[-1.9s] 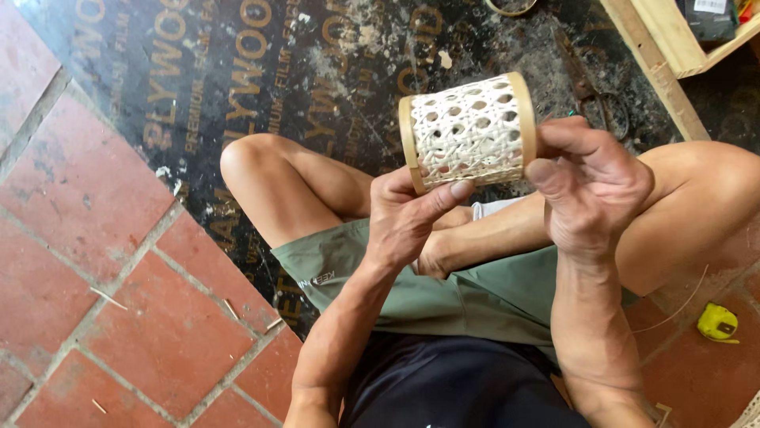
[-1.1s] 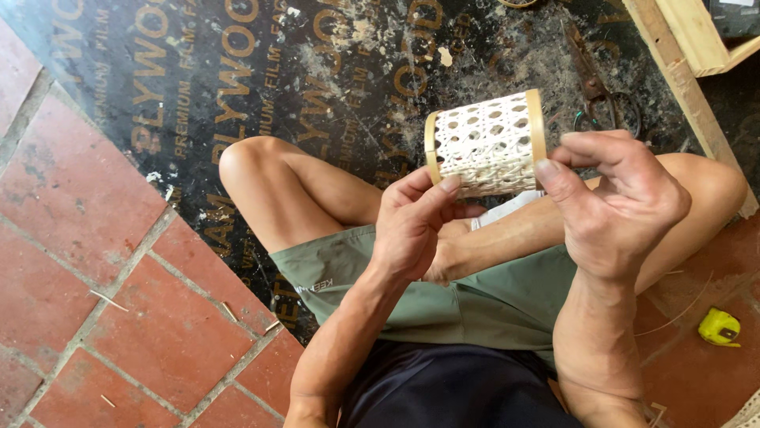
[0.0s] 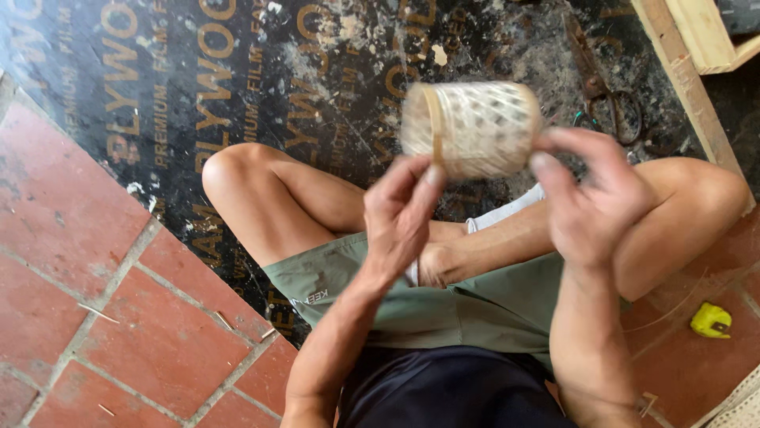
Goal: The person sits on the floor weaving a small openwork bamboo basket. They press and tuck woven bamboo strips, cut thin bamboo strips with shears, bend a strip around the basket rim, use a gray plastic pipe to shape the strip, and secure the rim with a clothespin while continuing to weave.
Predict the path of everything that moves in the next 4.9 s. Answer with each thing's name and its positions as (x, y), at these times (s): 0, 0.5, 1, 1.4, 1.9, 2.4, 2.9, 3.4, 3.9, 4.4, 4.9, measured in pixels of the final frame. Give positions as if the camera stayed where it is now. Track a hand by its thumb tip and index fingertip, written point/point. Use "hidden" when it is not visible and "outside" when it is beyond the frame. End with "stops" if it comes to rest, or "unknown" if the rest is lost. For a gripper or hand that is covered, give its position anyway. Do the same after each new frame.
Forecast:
small openwork bamboo basket: (471, 130) (417, 85) (423, 92) (419, 92) (419, 92) (418, 80) (474, 107) (479, 139) (477, 181) (478, 235) (468, 244)
left hand: (442, 176)/(444, 159) (411, 136)/(410, 109) (394, 96)/(393, 97) (393, 117)/(382, 111) (371, 121)/(372, 114) (367, 112)/(362, 102) (418, 152)/(429, 142) (400, 155)/(415, 154) (411, 167)/(417, 147) (456, 265)/(460, 240) (446, 307)/(443, 286)
right hand: (542, 160)/(555, 141) (489, 141)/(488, 131) (452, 67)/(451, 68) (459, 85)/(467, 65) (480, 79)/(476, 70) (410, 119)/(420, 118) (513, 156)/(532, 149) (492, 196)/(508, 180) (490, 225)/(504, 212) (511, 266)/(509, 256) (493, 304)/(494, 292)

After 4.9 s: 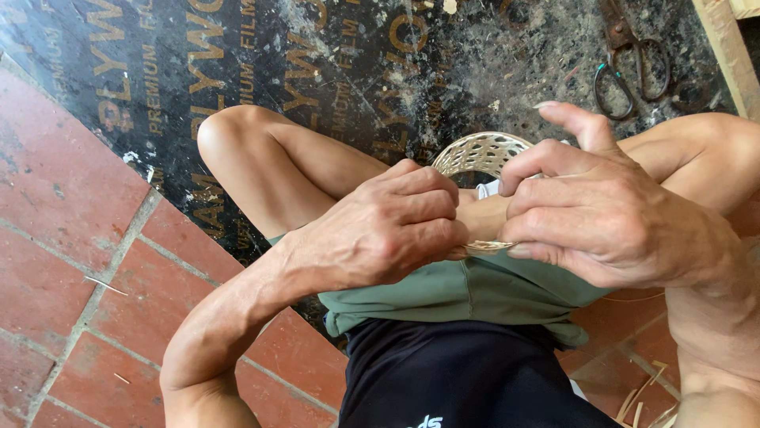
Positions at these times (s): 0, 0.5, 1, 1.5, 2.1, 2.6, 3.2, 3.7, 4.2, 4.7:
small openwork bamboo basket: (484, 190) (472, 165) (470, 179) (472, 137) (426, 65) (434, 68) (425, 65) (453, 91) (461, 88) (437, 61)
left hand: (458, 263)/(456, 239) (433, 226)/(444, 205) (457, 209)/(467, 179) (438, 154)/(451, 132) (361, 95)/(371, 70) (383, 122)/(384, 96) (362, 96)/(375, 75) (386, 105)/(400, 81) (397, 106)/(414, 95) (386, 82)/(392, 63)
right hand: (510, 258)/(513, 245) (492, 215)/(495, 206) (487, 206)/(499, 191) (469, 151)/(472, 135) (509, 128)/(517, 112) (481, 102)/(498, 92) (525, 105)/(531, 97) (512, 45)/(517, 43) (512, 49)/(515, 51) (535, 34)/(531, 31)

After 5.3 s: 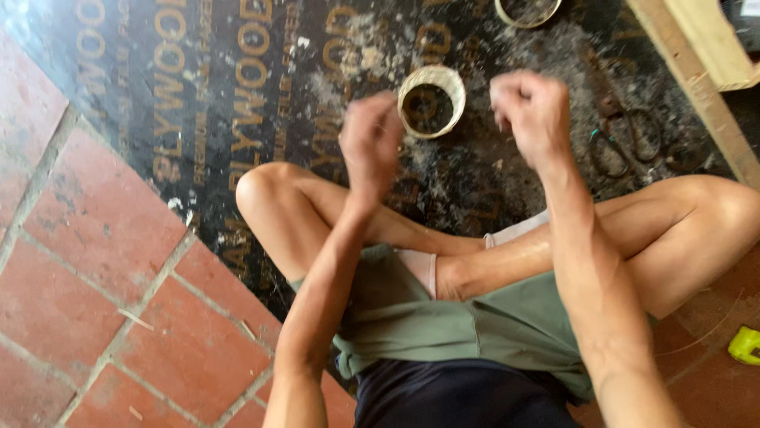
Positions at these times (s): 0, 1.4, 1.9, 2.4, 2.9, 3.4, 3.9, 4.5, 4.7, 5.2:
left hand: (400, 110)/(400, 102) (335, 113)/(339, 122) (449, 199)/(444, 207) (456, 249)/(458, 231) (448, 214)/(440, 197) (445, 216)/(439, 206) (456, 237)/(451, 226) (457, 230)/(452, 218) (461, 235)/(457, 222) (452, 225)/(449, 216)
right hand: (493, 86)/(486, 85) (568, 152)/(562, 150) (535, 239)/(539, 236) (707, 426)/(712, 419) outside outside outside outside outside outside

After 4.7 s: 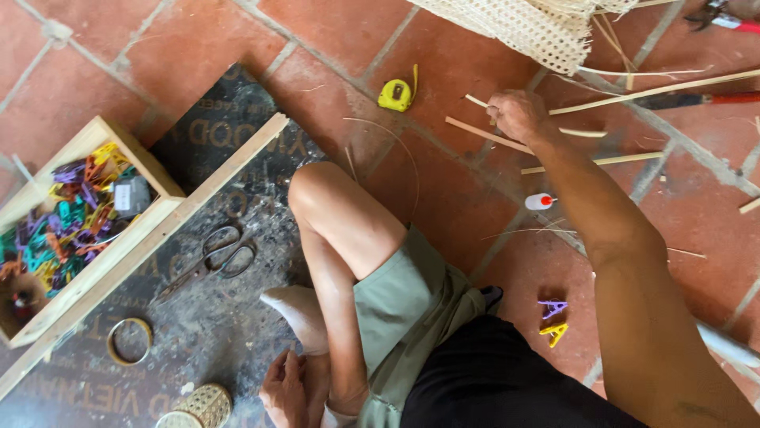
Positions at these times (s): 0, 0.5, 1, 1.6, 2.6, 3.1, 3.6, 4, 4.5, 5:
long pale bamboo strip: (655, 90) (655, 90) (655, 90) (655, 90) (684, 73) (528, 103) (318, 107) (259, 122) (214, 318) outside
red-handled knife: (705, 99) (705, 99) (705, 99) (705, 99) (705, 99) hidden hidden hidden (276, 250) outside
short flat tan bamboo strip: (493, 137) (523, 148) (517, 152) (517, 152) (517, 152) (517, 152) (517, 152) (517, 152) hidden hidden
left hand: (290, 346)/(289, 341) (288, 349)/(288, 345) (331, 238)/(324, 235) (337, 231)/(328, 227) (324, 242)/(309, 233) (359, 172)/(370, 139) (203, 191)/(201, 171) (129, 298)/(124, 284) outside outside
right hand: (483, 104)/(484, 104) (488, 140)/(489, 142) (602, 71)/(608, 51) (585, 105)/(588, 88) (660, 77)/(659, 63) (633, 90)/(623, 67) (578, 119)/(575, 108) (605, 88)/(607, 79) (247, 145)/(222, 168) outside

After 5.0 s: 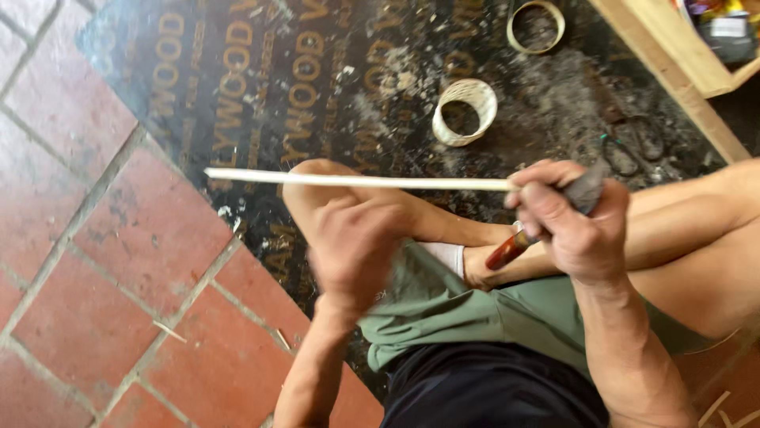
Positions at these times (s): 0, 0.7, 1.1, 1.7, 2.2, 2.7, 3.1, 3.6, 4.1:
long pale bamboo strip: (366, 182) (363, 206) (343, 211) (346, 212) (354, 212) (359, 219) (373, 217) (396, 222) (426, 223)
red-handled knife: (537, 226) (517, 275) (483, 234) (482, 246) (489, 255) (481, 250) (508, 260) (530, 252) (602, 272)
left hand: (377, 217)/(379, 206) (439, 203)/(442, 188) (428, 229)/(431, 213) (436, 249)/(441, 230) (451, 255)/(451, 237) (455, 249)/(453, 231) (467, 260)/(455, 244) (474, 260)/(465, 248) (541, 228)/(535, 204)
right hand: (533, 188)/(521, 182) (488, 245)/(469, 224) (512, 235)/(456, 226) (515, 263)/(464, 249) (524, 271)/(476, 255) (514, 267)/(470, 242) (529, 258)/(474, 259) (525, 281)/(480, 252) (587, 239)/(533, 252)

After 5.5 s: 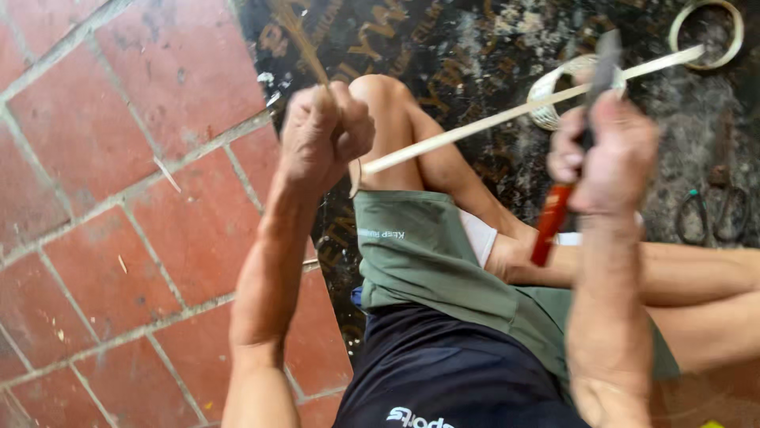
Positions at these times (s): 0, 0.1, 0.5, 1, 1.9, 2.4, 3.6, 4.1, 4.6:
long pale bamboo strip: (531, 107) (538, 109) (492, 47) (274, 107) (392, 114) (375, 190) (402, 192) (405, 212) (428, 231)
red-handled knife: (576, 160) (600, 153) (607, 106) (377, 143) (503, 41) (515, 288) (518, 301) (499, 312) (493, 318)
curled golden bamboo peel: hidden hidden hidden (324, 120) (83, 158) stops
left hand: (310, 99)/(346, 130) (238, 127)/(290, 156) (225, 196)/(249, 203) (280, 213)/(291, 211) (319, 238)/(328, 243) (470, 191)/(483, 169) (484, 222)/(493, 206) (470, 230)/(485, 223) (453, 231)/(471, 224)
right hand: (616, 100)/(585, 91) (643, 89)/(610, 82) (659, 15)/(618, 22) (347, 74)/(332, 67) outside (556, 226)/(493, 217) (555, 268)/(493, 230) (523, 272)/(474, 238) (520, 270)/(468, 245)

